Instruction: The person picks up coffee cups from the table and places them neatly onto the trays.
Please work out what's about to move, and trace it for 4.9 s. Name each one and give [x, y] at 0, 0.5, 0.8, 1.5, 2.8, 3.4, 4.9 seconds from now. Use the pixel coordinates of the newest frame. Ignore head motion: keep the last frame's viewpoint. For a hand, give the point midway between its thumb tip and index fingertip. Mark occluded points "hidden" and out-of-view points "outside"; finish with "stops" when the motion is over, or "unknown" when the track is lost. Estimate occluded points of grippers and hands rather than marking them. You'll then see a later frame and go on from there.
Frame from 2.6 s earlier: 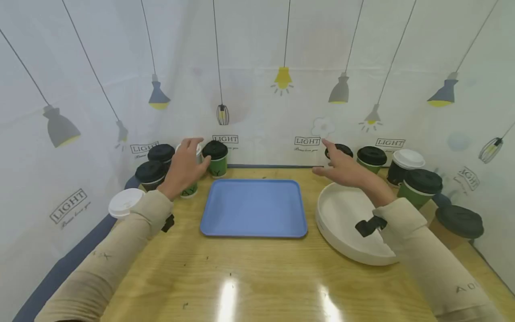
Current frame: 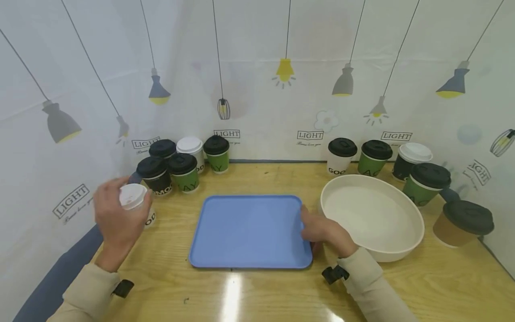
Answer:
white cup with white lid: [137, 204] [137, 204] [134, 204] [193, 193] [213, 193] stops
left hand: [147, 183] [131, 188] [139, 190] [197, 182] [215, 185] [162, 180] [164, 180]

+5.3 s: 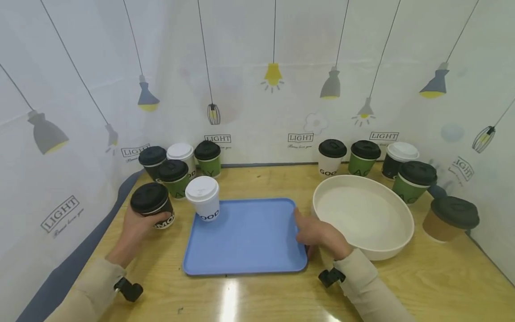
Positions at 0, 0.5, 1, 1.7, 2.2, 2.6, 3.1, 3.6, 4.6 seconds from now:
dark navy cup with black lid: [153, 205] [180, 217] [227, 217] [238, 201] stops
left hand: [164, 200] [193, 211] [234, 213] [245, 198] [246, 195] [245, 200] [230, 216] [190, 209] [176, 174]

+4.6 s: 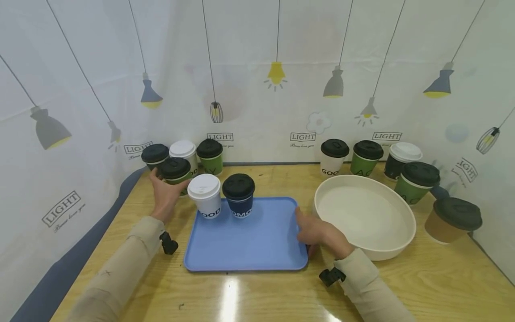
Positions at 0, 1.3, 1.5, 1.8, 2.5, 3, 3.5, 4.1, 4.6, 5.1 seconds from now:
blue plastic tray: [247, 233] [247, 233] [247, 234] [247, 233] [247, 233] [259, 235] [237, 232] [264, 245] [265, 242] [263, 240]
green cup with black lid: [176, 175] [171, 186] [171, 193] [171, 200] [197, 215] [236, 221] [270, 215] [276, 200] [276, 195] [277, 192]
left hand: [178, 172] [178, 181] [178, 186] [181, 193] [208, 207] [245, 213] [277, 208] [281, 194] [280, 189] [280, 188]

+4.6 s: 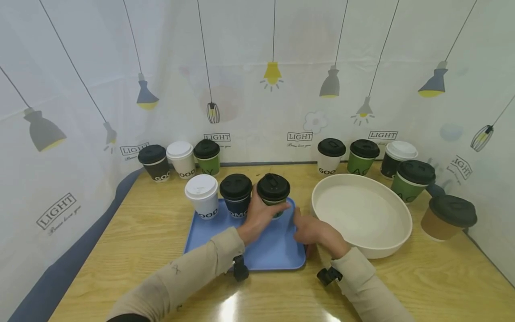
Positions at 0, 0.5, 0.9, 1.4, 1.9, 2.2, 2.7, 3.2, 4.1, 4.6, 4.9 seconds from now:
blue plastic tray: [262, 241] [261, 240] [263, 242] [255, 241] [244, 233] stops
dark navy cup with black lid: [154, 163] [154, 163] [154, 163] [154, 163] [154, 163] [154, 163] [155, 161] [156, 162] [155, 175] [158, 188] [161, 197]
left hand: [277, 189] [277, 188] [276, 195] [260, 218] [196, 201] [156, 172] [155, 155] [160, 154] [159, 165] [160, 179] [167, 188]

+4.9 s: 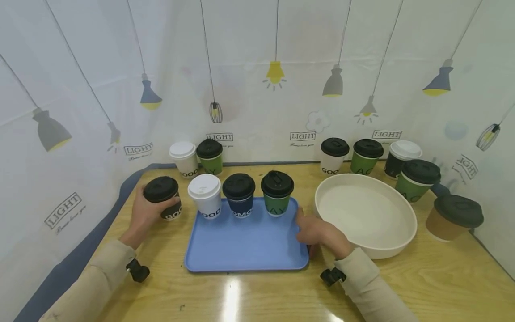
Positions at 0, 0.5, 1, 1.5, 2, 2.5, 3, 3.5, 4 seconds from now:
dark navy cup with black lid: [164, 197] [171, 210] [198, 224] stops
left hand: [170, 188] [178, 200] [205, 214] [207, 217] [182, 219] [177, 185] [184, 156] [189, 154] [189, 154]

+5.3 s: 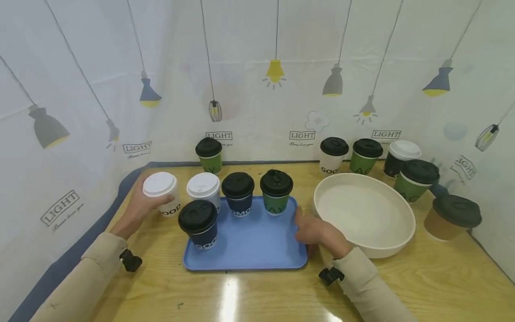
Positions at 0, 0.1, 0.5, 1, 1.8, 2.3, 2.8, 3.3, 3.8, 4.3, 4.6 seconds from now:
blue plastic tray: [246, 233] [246, 233] [246, 232] [247, 232] [268, 236] stops
white cup with white lid: [163, 193] [161, 196] [156, 219] [165, 256] [243, 233] [244, 223] stops
left hand: [171, 183] [169, 187] [166, 210] [175, 247] [247, 224] [247, 215] [245, 215] [239, 230] [205, 239] [173, 184] [190, 164]

